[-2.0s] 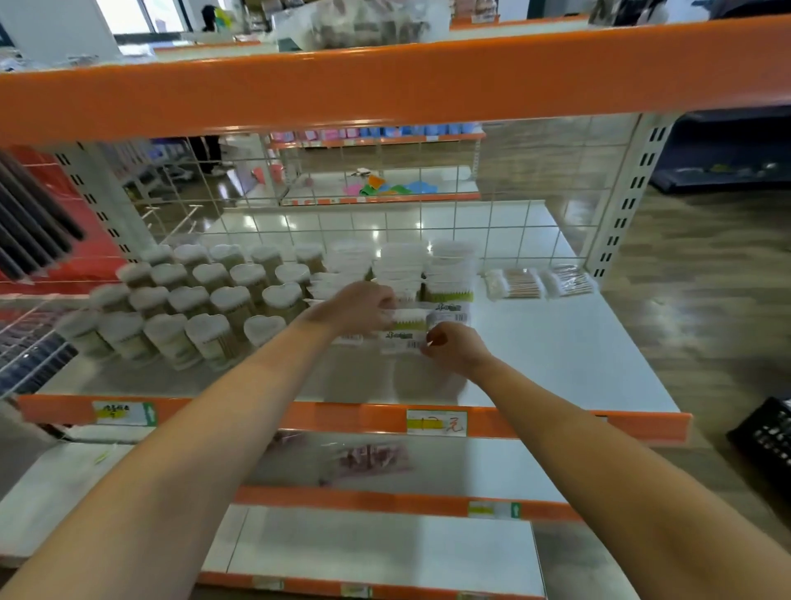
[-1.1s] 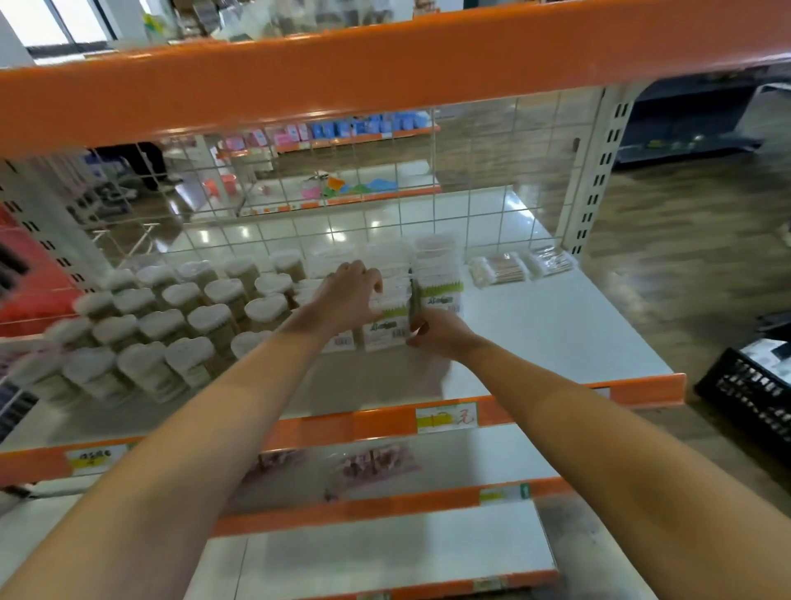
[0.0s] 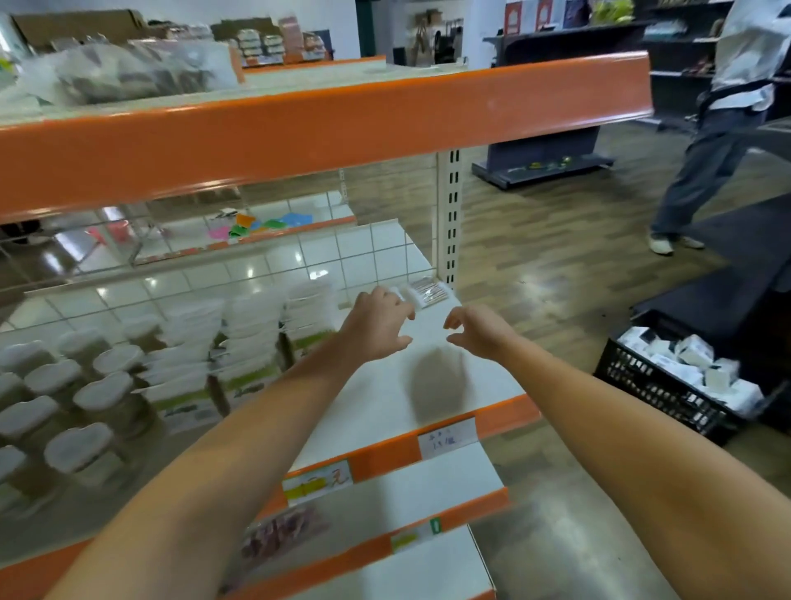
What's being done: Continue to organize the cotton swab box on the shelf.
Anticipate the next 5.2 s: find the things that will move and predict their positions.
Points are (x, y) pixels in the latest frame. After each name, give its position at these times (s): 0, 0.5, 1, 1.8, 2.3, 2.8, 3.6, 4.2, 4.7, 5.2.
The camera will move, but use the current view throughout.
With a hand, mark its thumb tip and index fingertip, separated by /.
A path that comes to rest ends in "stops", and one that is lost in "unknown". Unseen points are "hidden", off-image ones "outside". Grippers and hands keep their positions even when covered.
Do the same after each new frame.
cotton swab packet with green and white label: (426, 292) (426, 292) (426, 292) (421, 291) (441, 280) (450, 319) (366, 378) (320, 365) (321, 358) (313, 362)
left hand: (413, 333)/(411, 308) (424, 326)/(418, 307) (420, 318)/(409, 299) (420, 319)/(415, 313) (421, 311)/(420, 309) (431, 292)/(439, 292) (364, 356)/(355, 354) (306, 339)/(306, 332) (301, 335)/(301, 319) (374, 312)/(371, 303)
right hand: (448, 335)/(447, 323) (465, 319)/(459, 309) (456, 296)/(443, 285) (434, 287)/(421, 276) (447, 291)/(451, 291) (465, 320)/(448, 320) (382, 385)/(374, 376) (333, 367)/(337, 358) (337, 358)/(343, 345) (383, 312)/(385, 305)

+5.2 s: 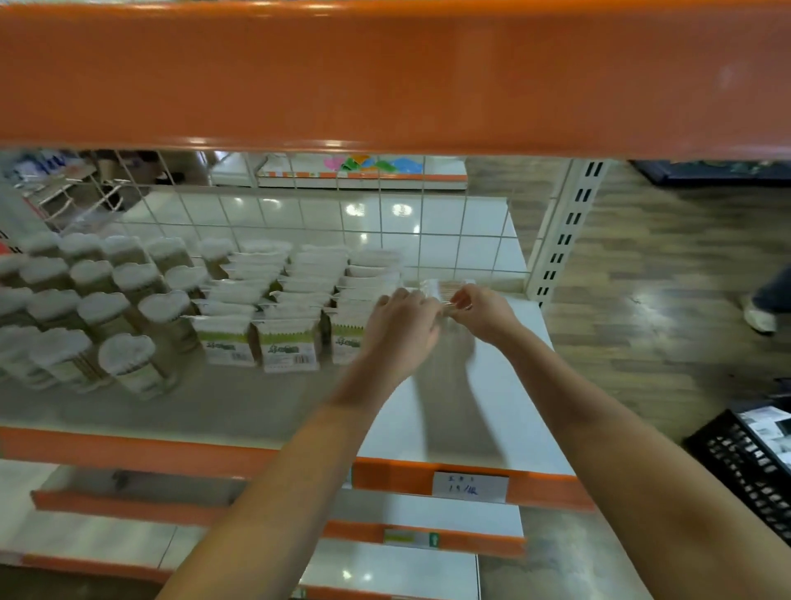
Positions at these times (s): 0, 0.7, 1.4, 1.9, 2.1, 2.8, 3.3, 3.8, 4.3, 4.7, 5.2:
cotton swab packet with green and white label: (441, 297) (442, 296) (460, 316) (471, 348) (482, 377) (529, 459) (539, 457) (534, 451) (527, 446) (503, 448) (404, 429)
left hand: (433, 312)/(435, 299) (443, 330)/(439, 321) (439, 330)/(438, 332) (442, 354)/(439, 337) (450, 378)/(454, 366) (511, 436)/(513, 436) (528, 441)/(524, 425) (530, 407)/(546, 385) (525, 403)/(531, 373) (504, 417)/(503, 393) (400, 414)/(396, 396)
right hand: (448, 308)/(454, 301) (451, 288)/(456, 281) (462, 311)/(471, 311) (477, 345)/(479, 344) (490, 373)/(491, 369) (549, 481)/(576, 434) (525, 485)/(561, 427) (538, 478)/(531, 424) (544, 474)/(525, 449) (522, 473)/(503, 447) (425, 436)/(417, 419)

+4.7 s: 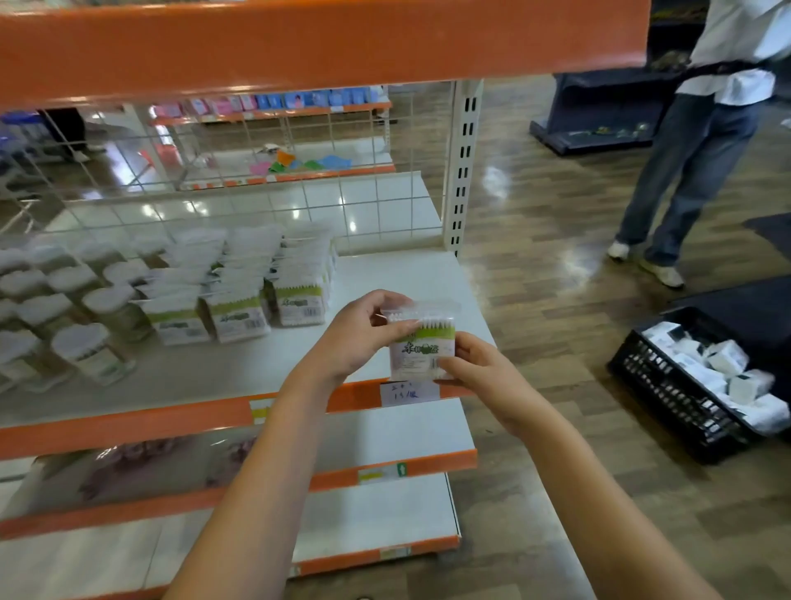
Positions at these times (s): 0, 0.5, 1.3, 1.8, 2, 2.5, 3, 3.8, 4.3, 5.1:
cotton swab packet with green and white label: (421, 343) (349, 354) (303, 317) (303, 312) stops
left hand: (417, 318)/(414, 301) (340, 339)/(336, 328) (284, 300)/(290, 283) (287, 289)/(290, 271) (287, 291)/(290, 272) (259, 319)/(260, 306) (293, 319)/(276, 283) (238, 332)/(228, 321) (205, 293)/(222, 299) (210, 309)/(205, 296)
right hand: (439, 360)/(423, 346) (366, 357)/(359, 348) (316, 325)/(327, 319) (313, 320)/(327, 314) (312, 320)/(326, 314) (303, 325)/(331, 299) (308, 322)/(305, 289) (319, 322)/(328, 291) (227, 296)/(248, 282) (236, 304)/(268, 287)

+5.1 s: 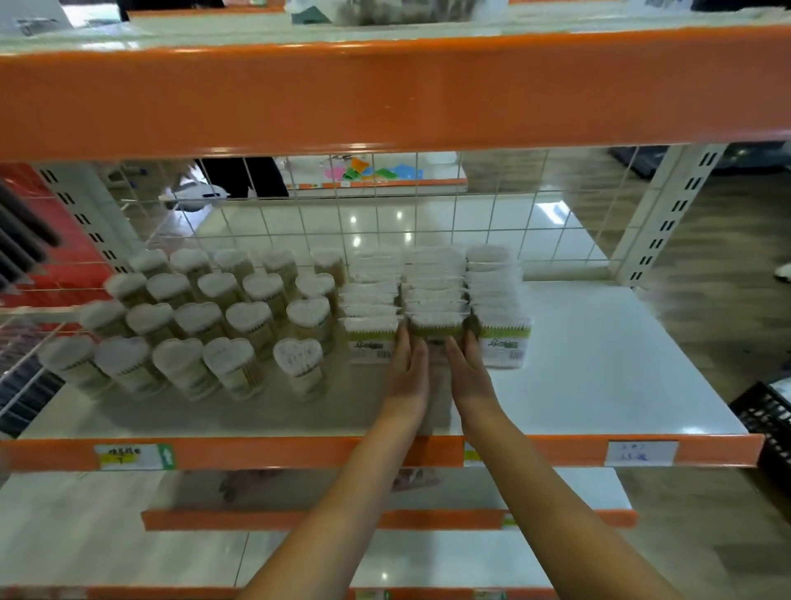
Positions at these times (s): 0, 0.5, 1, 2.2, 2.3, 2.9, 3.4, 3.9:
left hand: (422, 334)/(403, 317) (376, 339)/(343, 340) (346, 317)/(348, 308) (301, 403)/(284, 373) (291, 393)/(270, 358) (292, 389)/(286, 350) (215, 400)/(203, 367) (232, 400)/(217, 355)
right hand: (446, 332)/(466, 314) (409, 357)/(412, 340) (379, 334)/(395, 314) (323, 397)/(349, 354) (301, 399)/(333, 352) (290, 390)/(326, 347) (203, 376)/(242, 335) (217, 364)/(241, 324)

